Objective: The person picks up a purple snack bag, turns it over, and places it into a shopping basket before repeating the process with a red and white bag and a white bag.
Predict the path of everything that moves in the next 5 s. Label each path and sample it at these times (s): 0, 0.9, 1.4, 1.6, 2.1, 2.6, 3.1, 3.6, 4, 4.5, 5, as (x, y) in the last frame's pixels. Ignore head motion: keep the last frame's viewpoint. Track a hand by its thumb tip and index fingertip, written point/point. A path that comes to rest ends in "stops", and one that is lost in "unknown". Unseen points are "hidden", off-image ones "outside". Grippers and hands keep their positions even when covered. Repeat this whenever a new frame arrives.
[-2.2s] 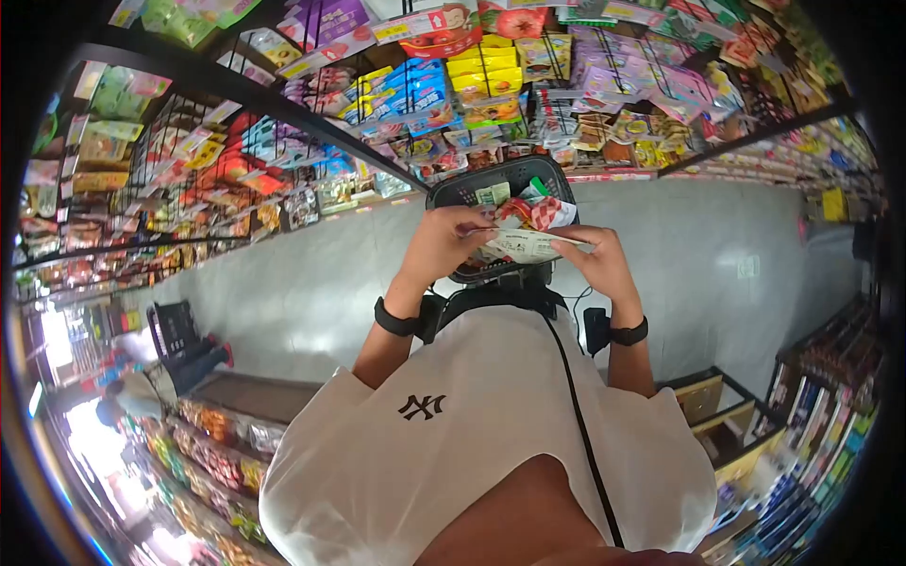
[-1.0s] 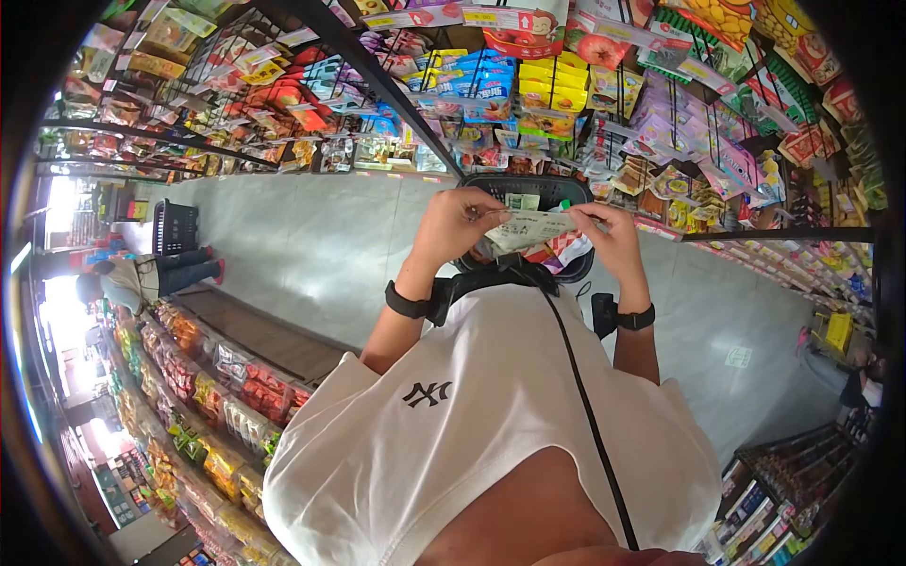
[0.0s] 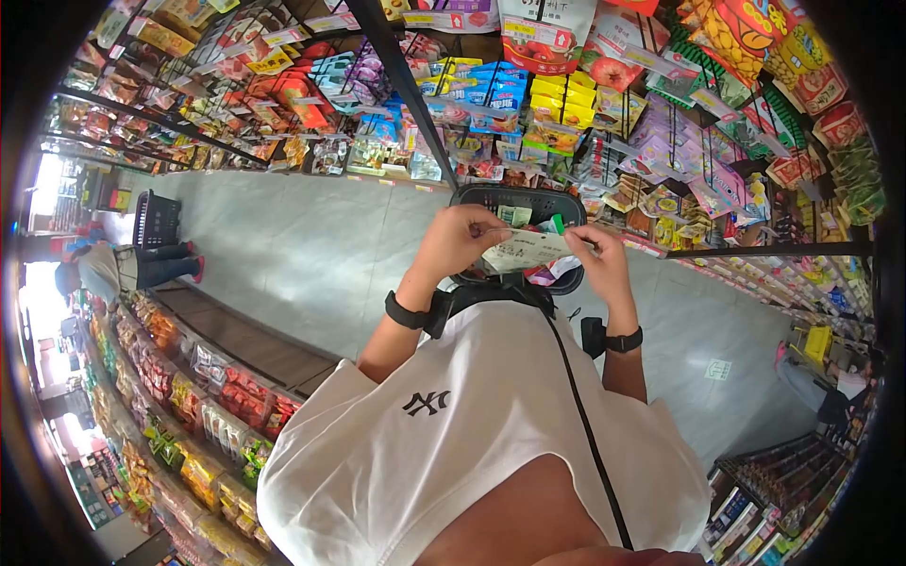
white snack bag with green and orange print: (527, 250) (525, 256) (526, 256) (526, 256) (526, 253) (517, 255) (517, 245) (519, 287) (524, 272) (513, 250) (513, 250)
left hand: (506, 235)/(502, 228) (505, 243)/(502, 236) (506, 247)/(502, 238) (505, 246)/(501, 238) (503, 242)/(500, 236) (504, 242)/(504, 234) (508, 231)/(511, 225) (500, 283)/(498, 281) (511, 266)/(513, 264) (499, 282)/(500, 284) (437, 241)/(444, 234)
right hand: (569, 236)/(567, 236) (566, 246)/(564, 245) (567, 247)/(566, 246) (568, 247)/(566, 246) (567, 243)/(565, 243) (560, 247)/(553, 263) (547, 250)/(544, 244) (538, 285)/(537, 283) (550, 267)/(547, 265) (550, 315)/(552, 314) (557, 288)/(552, 290)

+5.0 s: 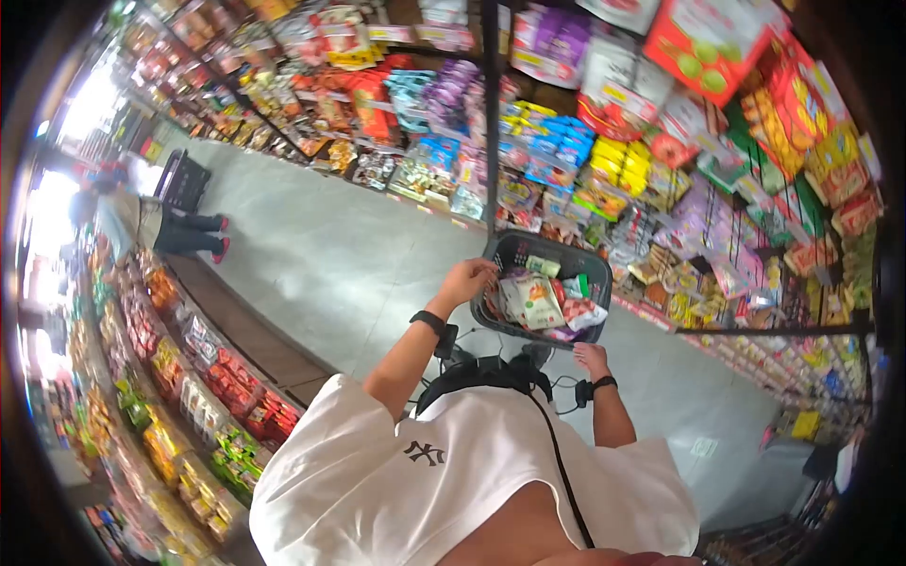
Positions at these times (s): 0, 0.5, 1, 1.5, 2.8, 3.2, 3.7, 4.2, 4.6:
white and red roasted chicken wing pouch: hidden hidden hidden hidden (256, 44) (258, 46) (225, 77) (211, 97) (186, 138)
left hand: (488, 272)/(496, 267) (279, 332)/(285, 322) (246, 281)/(257, 264) (226, 191)/(235, 173) (190, 113)/(196, 107) (191, 103)/(196, 99) (190, 104)/(193, 102) (197, 114)/(207, 97) (185, 153)/(193, 152)
right hand: (580, 342)/(575, 343) (400, 237)/(396, 238) (317, 196)/(314, 201) (302, 111)/(301, 118) (255, 68)/(269, 57) (263, 56)/(270, 55) (234, 75)/(242, 76) (218, 106)/(223, 106) (194, 154)/(204, 151)

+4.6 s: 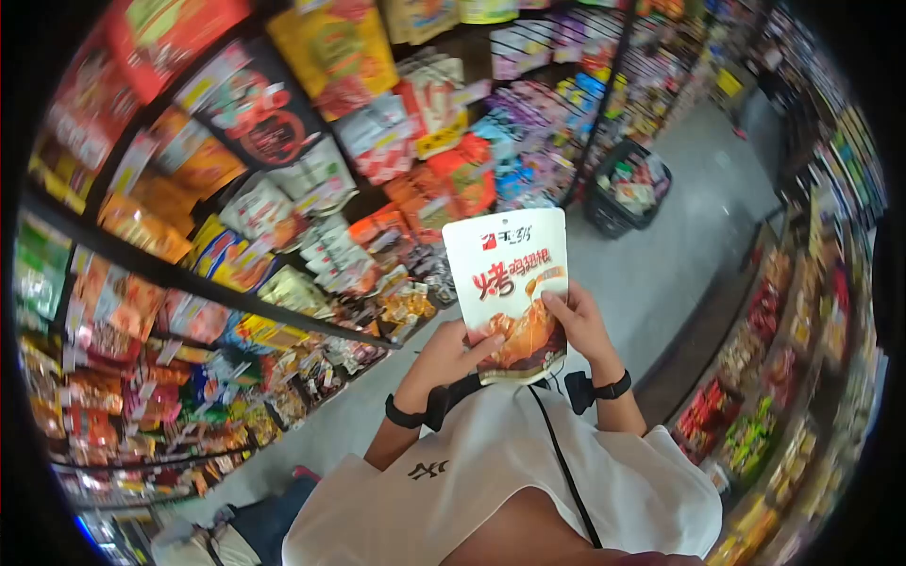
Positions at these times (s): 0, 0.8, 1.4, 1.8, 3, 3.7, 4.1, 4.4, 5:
white and red roasted chicken wing pouch: (510, 294) (678, 196) (703, 149) (765, 170) (793, 148) (806, 144) (802, 136) (780, 104) (735, 78)
left hand: (500, 341)/(490, 337) (651, 263)/(667, 212) (678, 200)/(668, 146) (736, 206)/(722, 167) (769, 172)/(764, 151) (780, 157)/(777, 145) (778, 154)/(775, 143) (756, 125)/(753, 114) (724, 108)/(718, 106)
right hand: (544, 295)/(537, 285) (667, 256)/(641, 262) (700, 218)/(678, 213) (755, 225)/(736, 218) (785, 192)/(778, 192) (796, 177)/(791, 176) (794, 169)/(789, 169) (773, 138)/(768, 139) (722, 98)/(718, 100)

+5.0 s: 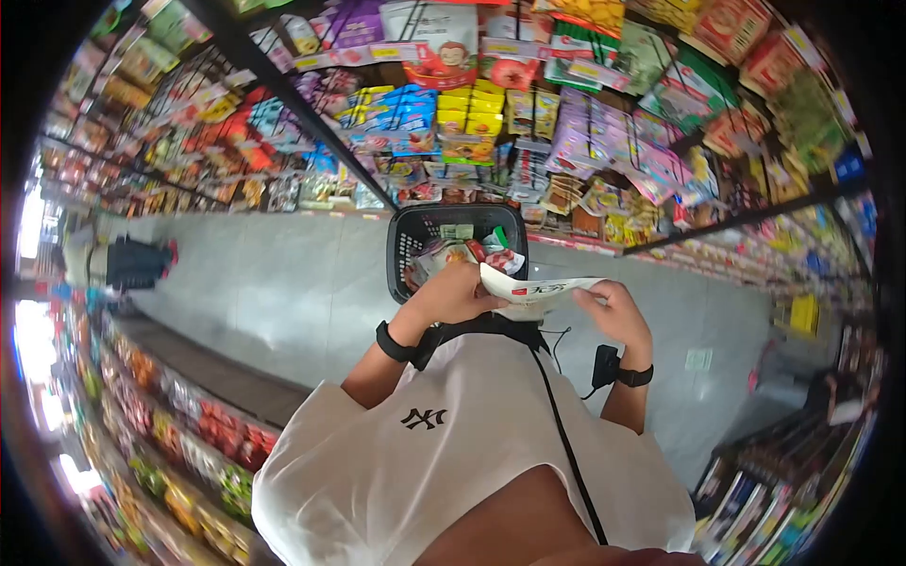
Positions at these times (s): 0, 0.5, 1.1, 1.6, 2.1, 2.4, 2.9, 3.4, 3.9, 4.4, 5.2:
white and red roasted chicken wing pouch: (535, 293) (541, 260) (484, 245) (491, 290) (478, 264) stops
left hand: (502, 307)/(506, 291) (539, 272)/(535, 254) (456, 270)/(450, 261) (470, 304)/(470, 299) (461, 291)/(458, 286) (519, 275)/(511, 258) (494, 312)/(483, 297) (313, 412)/(313, 395) (214, 387)/(210, 379) (147, 308)/(146, 305) (107, 250)/(108, 266)
right hand: (577, 296)/(572, 290) (616, 200)/(586, 233) (503, 229)/(494, 238) (500, 285)/(493, 280) (524, 278)/(524, 276) (534, 244)/(531, 244) (511, 237)/(499, 239) (289, 374)/(286, 373) (208, 289)/(208, 294) (152, 211)/(153, 216) (130, 189)/(131, 193)

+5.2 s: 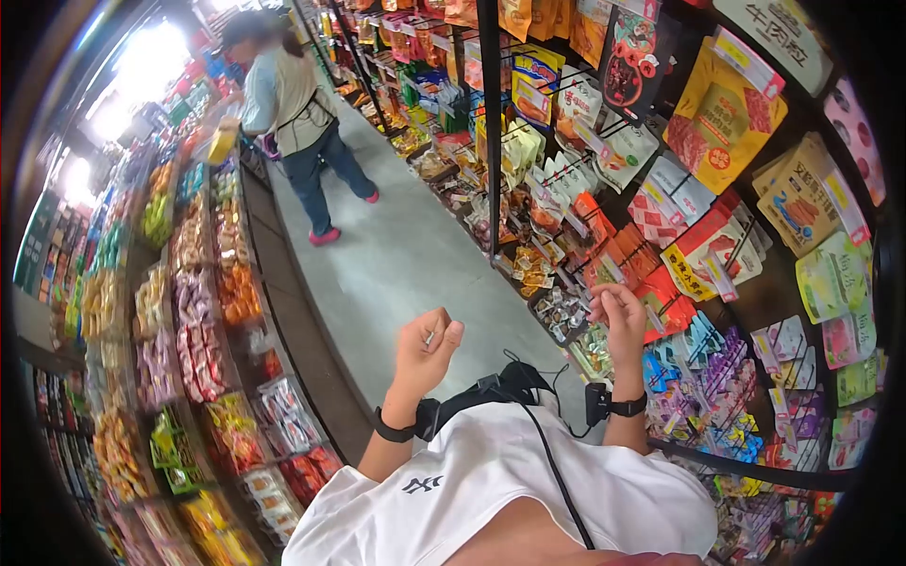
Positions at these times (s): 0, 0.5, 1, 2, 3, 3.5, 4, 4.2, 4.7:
white and red roasted chicken wing pouch: (578, 110) (578, 110) (576, 106) (510, 165) (476, 495) (560, 553) outside outside outside
left hand: (459, 320)/(430, 346) (454, 156)/(441, 175) (430, 107)/(428, 123) (446, 125)/(437, 137) (450, 456)/(490, 478) (547, 514)/(598, 515) outside outside outside
right hand: (606, 291)/(594, 290) (576, 171)/(584, 171) (580, 117)/(587, 122) (534, 173)/(538, 175) (448, 464)/(484, 483) (536, 555)/(544, 548) outside outside outside

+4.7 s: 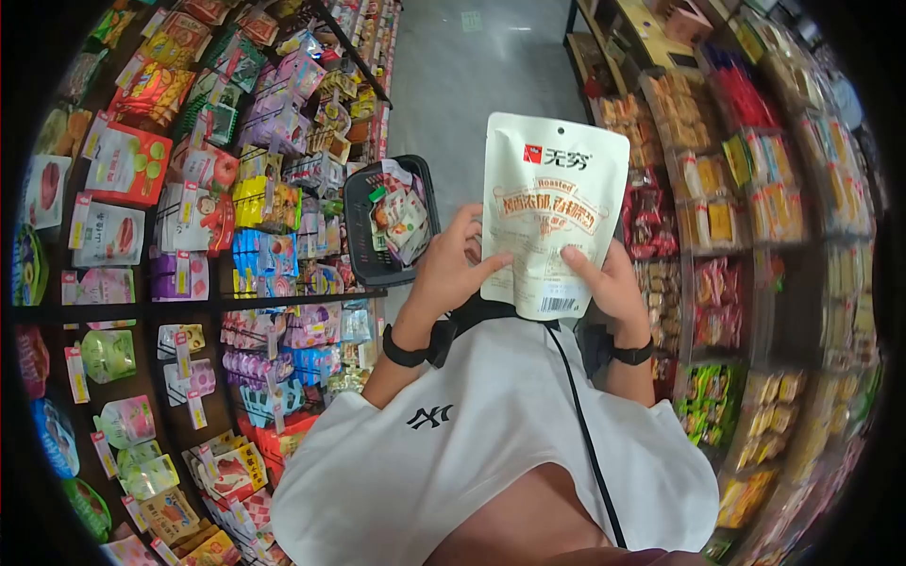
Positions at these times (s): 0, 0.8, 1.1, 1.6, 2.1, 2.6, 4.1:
white and red roasted chicken wing pouch: (549, 216) (456, 50) (444, 27) (430, 15) (364, 44) (318, 71) (374, 185)
left hand: (508, 260)/(489, 219) (428, 54)/(418, 56) (433, 28)/(422, 35) (432, 13)/(425, 35) (363, 47)/(362, 62) (312, 74)/(312, 79) (386, 190)/(384, 189)
right hand: (566, 250)/(559, 234) (473, 64)/(467, 61) (463, 23)/(456, 23) (430, 0)/(426, 5) (361, 32)/(359, 37) (310, 59)/(311, 62) (373, 169)/(375, 174)

